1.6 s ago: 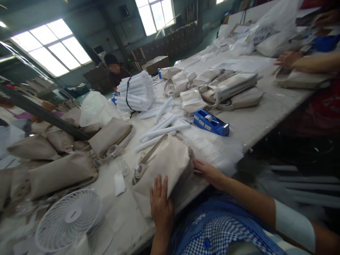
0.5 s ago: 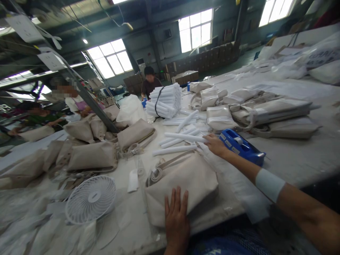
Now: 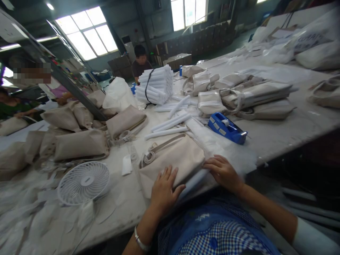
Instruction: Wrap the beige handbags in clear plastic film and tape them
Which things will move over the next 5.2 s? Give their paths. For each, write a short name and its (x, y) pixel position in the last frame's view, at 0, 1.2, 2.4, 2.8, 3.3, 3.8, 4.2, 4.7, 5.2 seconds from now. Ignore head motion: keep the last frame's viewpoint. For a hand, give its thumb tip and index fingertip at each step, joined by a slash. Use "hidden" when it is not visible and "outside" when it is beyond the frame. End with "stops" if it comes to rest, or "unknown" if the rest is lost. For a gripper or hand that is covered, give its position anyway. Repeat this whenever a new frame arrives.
beige handbag: (171, 163) (170, 163) (168, 162) (166, 159) (165, 157) (166, 163) (166, 160) (164, 163) (163, 165)
white foam tube: (191, 183) hidden (186, 167) (184, 164) (181, 163) (186, 170) (185, 169) hidden hidden
clear plastic film strip: hidden hidden hidden (212, 150) (208, 176) (202, 173) (198, 178) (206, 194) (206, 194)
left hand: (181, 185)/(177, 168) (172, 185)/(179, 169) (175, 176)/(178, 162) (171, 176)/(174, 160) (170, 174)/(172, 158) (173, 178)/(180, 164) (173, 176)/(180, 162) (174, 180)/(183, 170) (187, 179)/(189, 169)
right hand: (209, 168)/(202, 168) (202, 172)/(192, 167) (205, 168)/(199, 159) (213, 150)/(210, 152) (199, 166)/(196, 155) (192, 159)/(190, 156) (204, 182)/(200, 179) (199, 180)/(191, 166) (189, 156)/(184, 156)

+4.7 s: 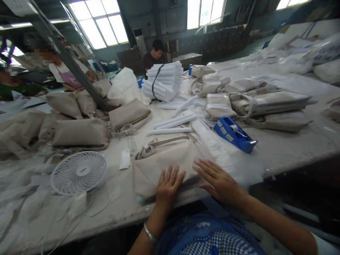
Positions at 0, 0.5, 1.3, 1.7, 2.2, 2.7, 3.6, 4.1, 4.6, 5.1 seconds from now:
clear plastic film strip: (210, 200) (210, 200) (196, 157) (184, 146) (186, 152) (188, 155) stops
left hand: (174, 182)/(185, 173) (188, 183)/(192, 173) (186, 182)/(191, 173) (185, 181)/(190, 172) (183, 175)/(187, 167) (184, 177)/(190, 166) (187, 179)/(193, 170) (187, 178)/(193, 170) (187, 178)/(193, 170) (192, 173)/(193, 167)
right hand: (202, 186)/(194, 170) (193, 159)/(188, 158) (180, 140)/(180, 140) (190, 151)/(190, 150) (194, 168)/(188, 164) (200, 175)/(193, 177) (198, 170)/(192, 167) (197, 164)/(188, 162) (197, 172)/(193, 168) (196, 169)/(192, 167)

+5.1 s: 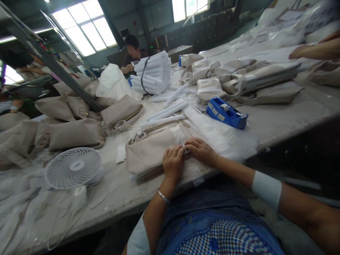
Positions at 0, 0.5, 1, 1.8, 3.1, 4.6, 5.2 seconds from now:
right hand: (189, 150)/(185, 148) (203, 178)/(192, 177) (204, 177)/(193, 178) (179, 139)/(180, 139) (250, 123)/(249, 125) (177, 138)/(178, 129) (185, 162)/(178, 152)

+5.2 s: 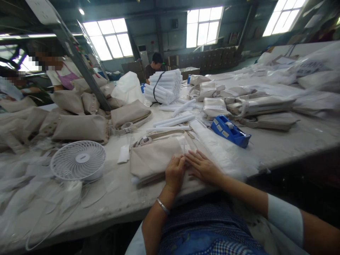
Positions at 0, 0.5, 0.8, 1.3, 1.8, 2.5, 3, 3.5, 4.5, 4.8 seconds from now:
beige handbag: (161, 156) (164, 154) (163, 151) (165, 144) (167, 142) (169, 142) (170, 152) (167, 155) (182, 154) (184, 151)
clear plastic film strip: (185, 147) (187, 149) (184, 140) (185, 128) (186, 126) (187, 127) (191, 136) (194, 139) (202, 144) (206, 146)
clear plastic film strip: hidden hidden hidden (211, 147) (210, 163) (188, 189) (186, 188) (176, 176) (157, 155) (164, 160)
left hand: (186, 163)/(187, 158) (150, 175)/(154, 161) (154, 175)/(152, 162) (151, 170)/(153, 155) (154, 168)/(155, 153) (156, 168)/(157, 154) (160, 175)/(167, 163) (161, 174)/(167, 164) (172, 181)/(176, 173) (170, 181)/(168, 175)
right hand: (190, 170)/(184, 160) (174, 173)/(171, 178) (167, 170)/(163, 171) (215, 157)/(210, 150) (212, 167)/(208, 168) (168, 177)/(163, 164) (170, 145)/(167, 145) unknown

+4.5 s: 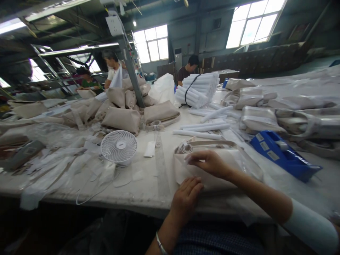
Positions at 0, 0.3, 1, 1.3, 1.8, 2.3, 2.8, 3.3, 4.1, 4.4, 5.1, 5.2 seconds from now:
clear plastic film strip: (242, 161) (248, 165) (248, 167) (250, 168) (247, 166) (242, 156) (245, 164) (245, 167) stops
clear plastic film strip: (186, 160) (190, 166) (191, 167) (192, 167) (193, 167) (189, 164) (191, 168) (191, 167) (192, 170) (192, 167) stops
left hand: (197, 192)/(204, 186) (195, 192)/(194, 184) (197, 192)/(199, 182) (199, 191)/(199, 180) (196, 188)/(198, 182) (187, 188)/(194, 175) (191, 187)/(190, 174) (193, 185)/(186, 171) (188, 189)/(197, 178) (190, 189)/(197, 178) (193, 191)/(199, 184) (193, 191)/(199, 183)
right hand: (189, 163)/(186, 160) (198, 183)/(191, 183) (253, 223)/(242, 205) (243, 220)/(230, 216) (210, 201)/(203, 192) (186, 156)/(190, 155) (197, 184)/(186, 171) (195, 185)/(190, 186) (210, 218)/(204, 213) (201, 190)/(197, 185) (220, 217)/(203, 208) (217, 216)/(201, 207)

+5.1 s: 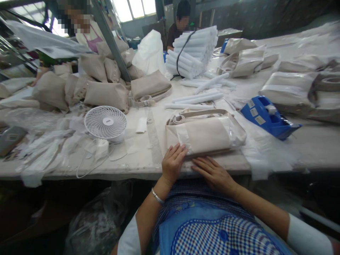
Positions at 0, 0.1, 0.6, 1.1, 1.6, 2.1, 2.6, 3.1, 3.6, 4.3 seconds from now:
beige handbag: (205, 135) (204, 134) (205, 134) (204, 134) (203, 132) (201, 132) (198, 132) (198, 132) (197, 132) (194, 132)
clear plastic film strip: (232, 130) (232, 130) (234, 130) (232, 130) (229, 129) (231, 124) (229, 124) (230, 123) (229, 123) (220, 119)
right hand: (206, 174)/(192, 169) (204, 173)/(190, 168) (199, 174)/(187, 173) (200, 177)/(189, 176) (187, 142)/(183, 142) (198, 129)/(196, 123) (285, 113)/(283, 119) (318, 125)/(309, 129) (301, 138)/(299, 140) (196, 145)/(195, 147)

